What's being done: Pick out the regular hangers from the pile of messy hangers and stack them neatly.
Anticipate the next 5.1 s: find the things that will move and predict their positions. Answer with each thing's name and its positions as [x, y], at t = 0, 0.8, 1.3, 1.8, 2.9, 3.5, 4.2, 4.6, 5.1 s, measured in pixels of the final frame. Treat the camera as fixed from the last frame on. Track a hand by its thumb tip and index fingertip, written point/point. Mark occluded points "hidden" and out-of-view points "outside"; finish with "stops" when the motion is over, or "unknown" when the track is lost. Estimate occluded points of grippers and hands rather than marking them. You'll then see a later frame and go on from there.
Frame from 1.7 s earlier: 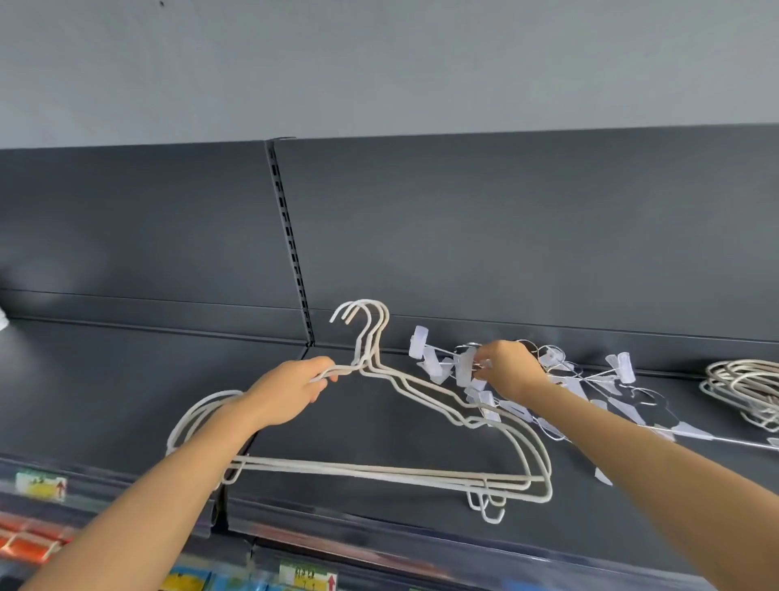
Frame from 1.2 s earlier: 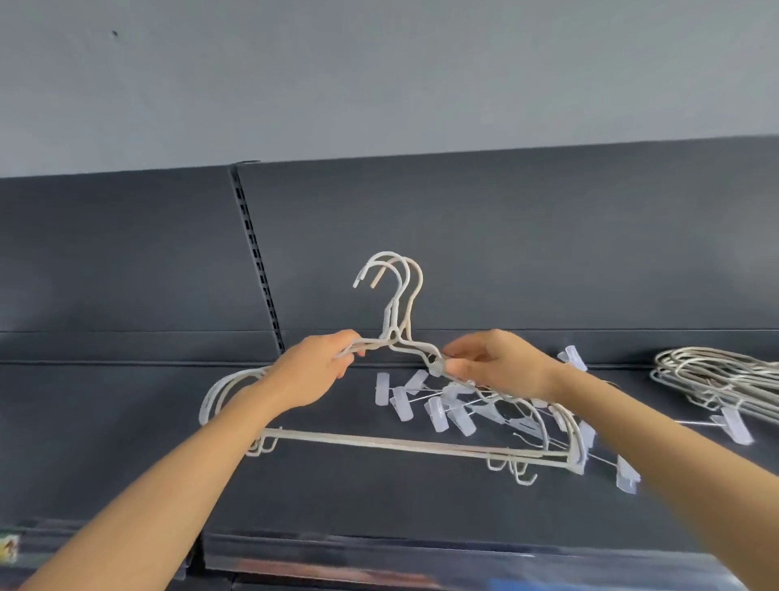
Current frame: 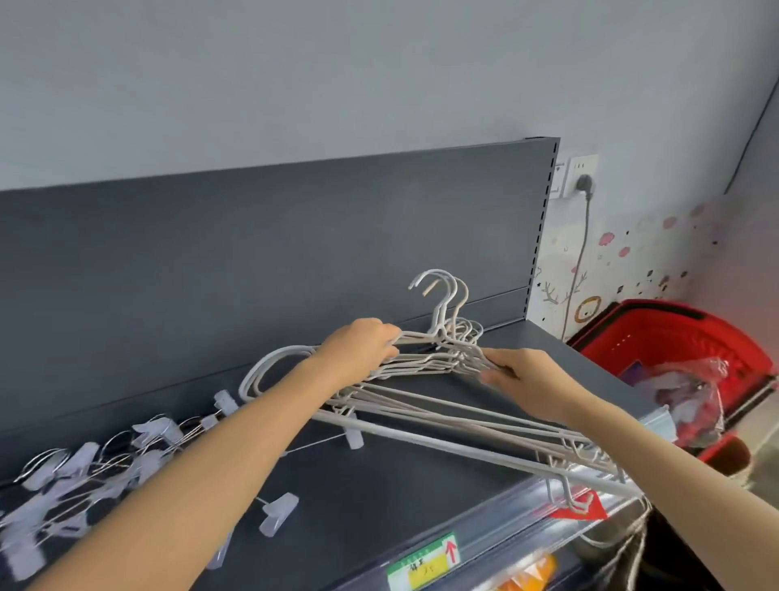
small bunch of white regular hangers: [436, 390] [475, 396] hidden hidden hidden hidden hidden hidden hidden
large stack of white regular hangers: [420, 390] [470, 432] [462, 426] [472, 380] [446, 368] stops
left hand: [395, 345]/[378, 351] [430, 371]/[427, 344] [410, 376]/[403, 365] [443, 345]/[438, 333] [459, 364]/[431, 297] [454, 363]/[433, 295] [459, 359]/[441, 294] [423, 360]/[398, 328] [402, 394]/[374, 324]
right hand: [480, 370]/[479, 372] [493, 380]/[497, 358] [506, 387]/[493, 384] [542, 329]/[528, 321] [511, 341]/[488, 281] [508, 319]/[495, 321] [511, 360]/[501, 297] [511, 335]/[498, 320] [497, 350]/[484, 291]

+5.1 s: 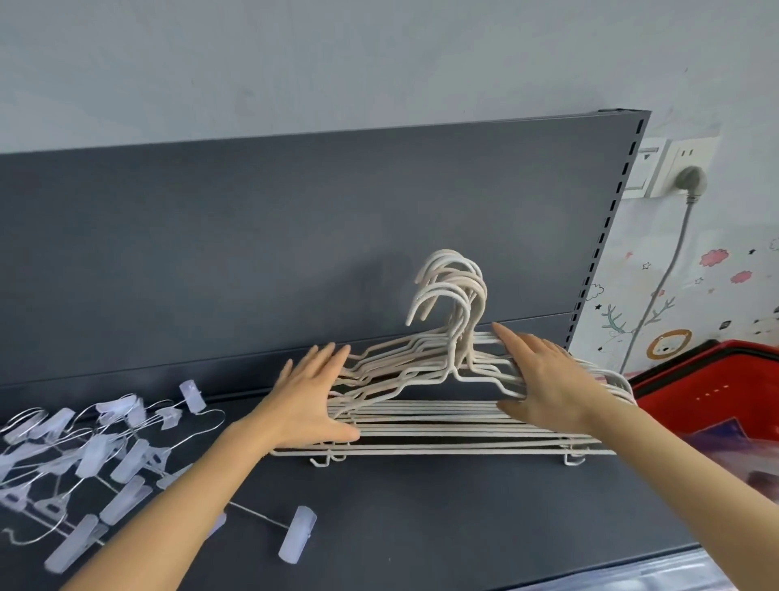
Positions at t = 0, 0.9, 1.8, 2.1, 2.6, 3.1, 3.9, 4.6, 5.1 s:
large stack of white regular hangers: [450, 392] [453, 388] [371, 363] [208, 449] outside outside outside outside outside
left hand: [360, 431]/[348, 338] [316, 386]/[345, 345] [175, 402]/[215, 338] outside outside outside outside outside outside
right hand: [492, 401]/[492, 319] [515, 378]/[491, 337] [434, 332]/[391, 299] [296, 390]/[239, 355] outside outside outside outside outside

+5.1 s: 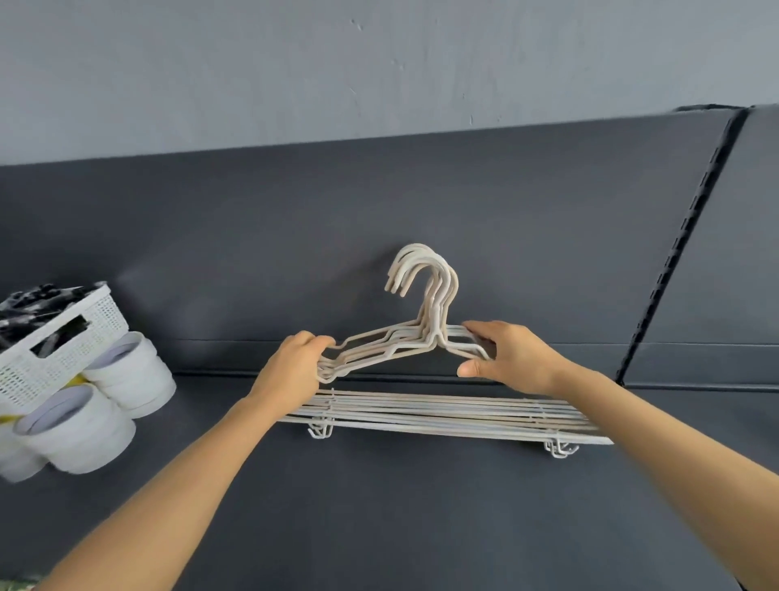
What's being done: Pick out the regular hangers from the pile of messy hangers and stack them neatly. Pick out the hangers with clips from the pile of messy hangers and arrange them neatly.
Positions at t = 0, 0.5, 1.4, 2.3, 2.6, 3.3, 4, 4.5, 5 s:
large stack of white regular hangers: [432, 378] [433, 387] [430, 392] [420, 397] stops
left hand: [303, 367]/[332, 334] [339, 402]/[323, 333] [369, 408]/[348, 328] [569, 505]/[585, 408] [759, 543]/[758, 426] outside outside outside outside
right hand: [451, 370]/[473, 348] [458, 397]/[482, 313] [494, 389]/[500, 342] [662, 502]/[669, 425] outside outside outside outside outside

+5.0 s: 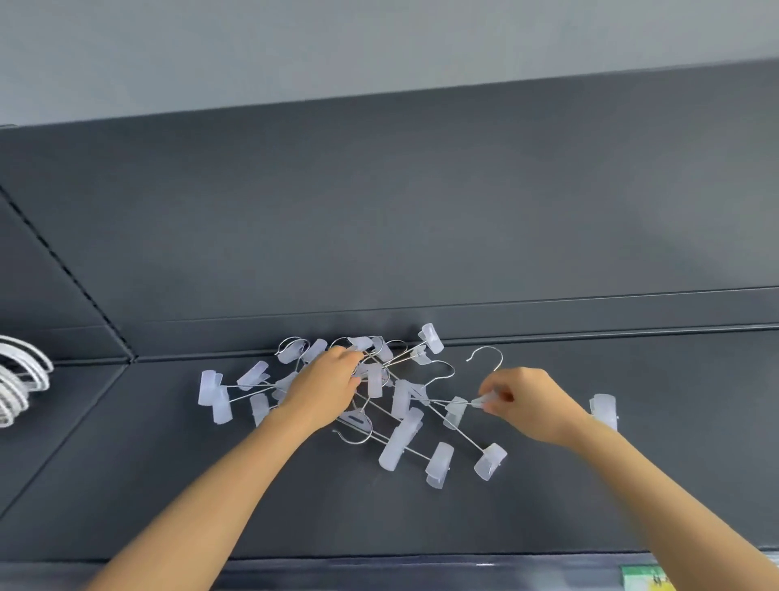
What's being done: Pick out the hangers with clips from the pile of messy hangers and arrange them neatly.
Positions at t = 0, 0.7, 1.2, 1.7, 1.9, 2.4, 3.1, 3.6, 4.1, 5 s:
wire hanger with translucent clips: [497, 400] [525, 389] [560, 412] [541, 387] [503, 386] [470, 379] [467, 379] [460, 377] [451, 370] [440, 376]
wire hanger with translucent clips: [417, 394] [417, 394] [458, 392] [469, 358] [470, 360] [444, 366] [446, 367] [443, 367] [430, 365] [418, 369]
left hand: [357, 370]/[361, 356] [410, 370]/[420, 355] [452, 372]/[443, 381] [458, 360]/[460, 362] [467, 369]/[468, 368] [449, 387]/[457, 371] [460, 382]/[467, 372] [448, 390]/[459, 370] [446, 372]/[444, 370] [435, 372]/[432, 368]
right hand: [485, 398]/[485, 401] [509, 388]/[523, 394] [546, 410]/[548, 398] [529, 393]/[539, 368] [496, 392]/[500, 364] [465, 386]/[470, 367] [465, 389]/[466, 375] [475, 371]/[479, 353] [538, 319]/[533, 351] [515, 361]/[510, 355]

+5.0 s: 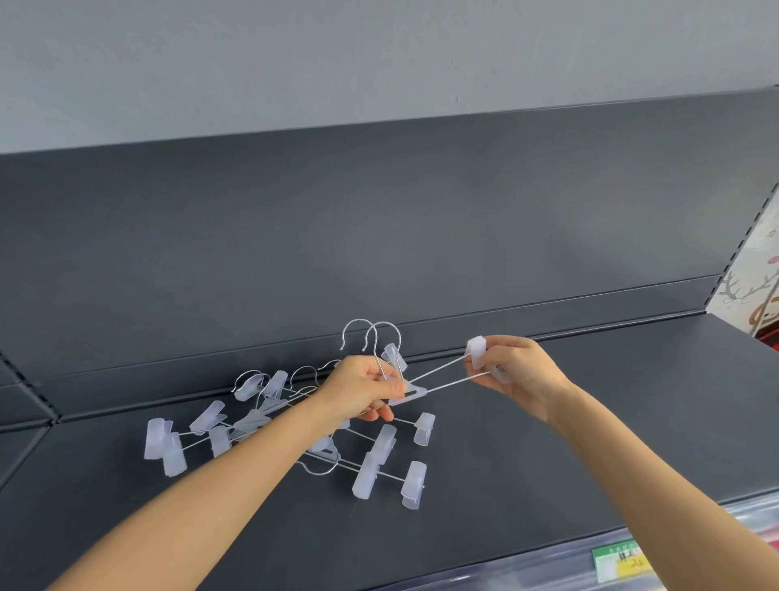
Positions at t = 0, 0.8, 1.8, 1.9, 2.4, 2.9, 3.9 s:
wire hanger with translucent clips: [408, 392] [403, 385] [410, 408] [412, 409] [394, 412] [323, 406] [210, 432]
wire hanger with translucent clips: [387, 388] [381, 381] [384, 407] [382, 409] [370, 406] [302, 404] [184, 435]
left hand: [403, 389]/[400, 385] [398, 379]/[394, 378] [409, 397]/[416, 411] [402, 393]/[412, 415] [398, 401]/[406, 411] [335, 389]/[342, 395] [214, 408]/[222, 424]
right hand: [477, 369]/[471, 363] [482, 351]/[470, 356] [461, 342]/[455, 355] [460, 340]/[452, 354] [448, 346]/[454, 365] [431, 382]/[429, 386] [339, 408]/[348, 410]

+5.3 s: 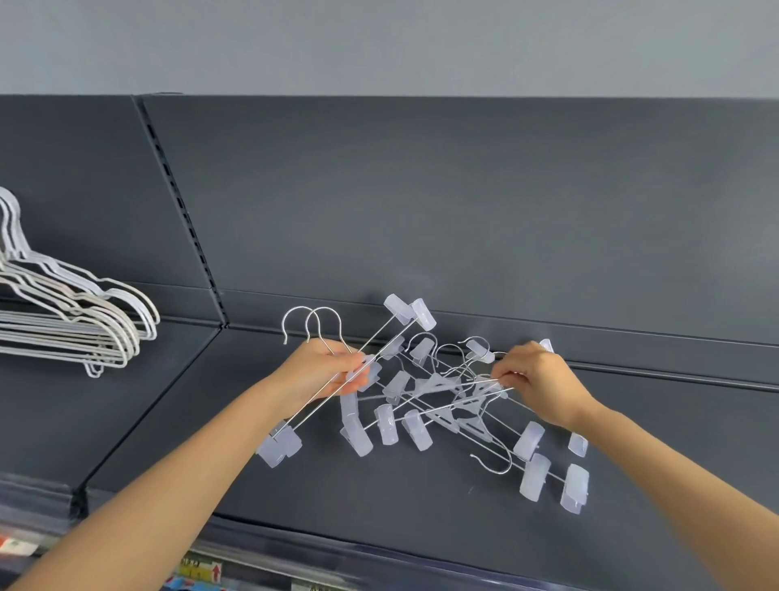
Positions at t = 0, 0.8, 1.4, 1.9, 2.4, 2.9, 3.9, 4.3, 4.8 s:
wire hanger with translucent clips: [355, 372] [453, 384] [495, 392] [508, 401] [522, 414] [563, 423] outside outside outside
wire hanger with translucent clips: [332, 369] [431, 376] [473, 384] [487, 389] [507, 399] [551, 407] outside outside outside
wire hanger with translucent clips: [470, 401] [475, 396] [519, 408] [529, 419] [542, 431] [579, 439] outside outside outside
left hand: [365, 359]/[367, 370] [464, 388]/[468, 400] [504, 408]/[512, 401] [507, 434]/[519, 408] [518, 440]/[527, 412] [555, 449]/[563, 413] [755, 406]/[720, 364] [725, 412]/[707, 368] [750, 409]/[705, 360]
right hand: [509, 377]/[498, 385] [558, 384]/[547, 394] [603, 407]/[589, 407] [603, 420]/[604, 368] [555, 435]/[560, 424] [576, 437]/[596, 445] outside outside outside

